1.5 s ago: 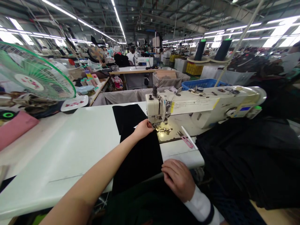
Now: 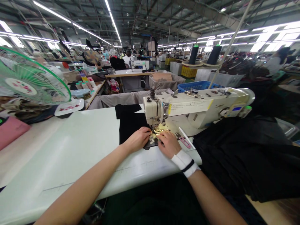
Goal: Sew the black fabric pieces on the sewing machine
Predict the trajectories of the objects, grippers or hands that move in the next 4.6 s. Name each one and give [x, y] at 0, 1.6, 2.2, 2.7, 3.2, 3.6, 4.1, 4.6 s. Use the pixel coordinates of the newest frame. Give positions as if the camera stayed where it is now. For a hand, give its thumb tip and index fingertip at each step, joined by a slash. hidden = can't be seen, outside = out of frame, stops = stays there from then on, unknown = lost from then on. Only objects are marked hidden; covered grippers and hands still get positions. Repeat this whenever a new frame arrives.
black fabric piece: [131, 127] [122, 122] stops
black fabric piece: hidden [233, 185] [141, 148] [143, 159] [144, 166] [146, 151] [143, 162] [143, 166]
left hand: [151, 136]/[154, 136] [170, 137]/[187, 134] [136, 122]/[134, 122] unknown
right hand: [160, 141]/[156, 138] [217, 160]/[206, 161] [169, 136]/[167, 132] unknown

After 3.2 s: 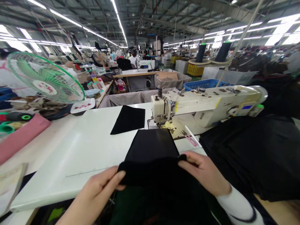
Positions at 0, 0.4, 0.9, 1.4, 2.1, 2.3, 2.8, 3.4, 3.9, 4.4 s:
black fabric piece: [152, 159] [152, 147] [150, 156] [151, 159] [148, 160] [148, 163] [150, 164] [140, 161] [145, 155] [145, 154]
right hand: [177, 161]/[177, 164] [167, 134]/[169, 135] [173, 142]/[174, 139] [178, 142]/[178, 140] [176, 143]/[177, 142] [175, 142]/[176, 142] [176, 141]/[179, 142] [166, 176]/[162, 178] [173, 168]/[168, 168] [173, 167]/[166, 166]

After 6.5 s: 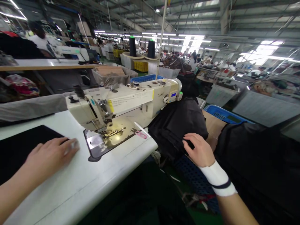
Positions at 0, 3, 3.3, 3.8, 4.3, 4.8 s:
black fabric piece: [23, 147] hidden hidden outside stops
black fabric piece: hidden [22, 176] hidden outside hidden [65, 217]
right hand: [184, 140]/[183, 138] [194, 100]/[195, 97] [181, 97]/[186, 88] [78, 129]/[83, 126] unknown

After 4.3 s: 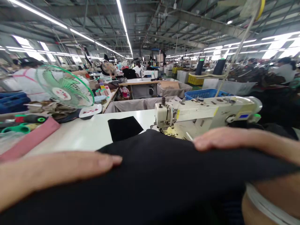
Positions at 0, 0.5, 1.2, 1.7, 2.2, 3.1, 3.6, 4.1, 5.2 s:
black fabric piece: [155, 175] [149, 167] [146, 160] [149, 159] [152, 161] [146, 159] [149, 159] [137, 160] [149, 158]
right hand: [221, 146]/[210, 142] [176, 174]/[175, 180] [161, 144]/[162, 143] [172, 143]/[173, 143] [175, 145]/[177, 142] [172, 141]/[173, 139] [173, 138]/[175, 139] [164, 175]/[163, 175] [175, 169]/[169, 169]

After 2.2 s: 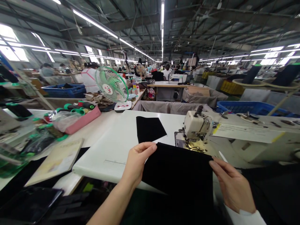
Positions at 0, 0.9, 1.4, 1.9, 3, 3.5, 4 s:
black fabric piece: [180, 172] [176, 168] [177, 169] [165, 165] [174, 165] [176, 157] [174, 142]
left hand: [158, 146]/[156, 146] [156, 144]/[146, 143] [156, 145]/[142, 149] [176, 132]/[172, 128] [186, 141]/[186, 139] [191, 190]/[198, 189] [188, 162]/[193, 162]
right hand: [210, 162]/[211, 159] [209, 157]/[208, 155] [211, 155]/[212, 156] [194, 193]/[193, 193] [204, 190]/[197, 187] [204, 190]/[195, 182] [196, 162]/[191, 161]

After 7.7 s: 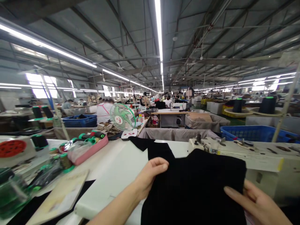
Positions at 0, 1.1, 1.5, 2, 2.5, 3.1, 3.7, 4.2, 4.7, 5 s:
black fabric piece: [195, 187] [184, 210] [181, 196] [184, 208] [189, 209] [190, 209] [183, 203] [187, 204] [176, 185] [179, 209]
left hand: [167, 168]/[169, 162] [161, 199]/[158, 209] [167, 176]/[165, 175] [166, 181]/[167, 177] [164, 178]/[164, 178] [163, 176]/[161, 176] [163, 175]/[155, 176] [164, 177]/[153, 178] [170, 156]/[160, 155] [194, 174]/[191, 170]
right hand: [220, 178]/[214, 173] [212, 216]/[209, 216] [196, 185]/[200, 187] [200, 187]/[199, 184] [215, 194]/[215, 190] [219, 195]/[221, 195] [216, 194]/[217, 195] [215, 189]/[217, 191] [211, 204]/[214, 195] outside

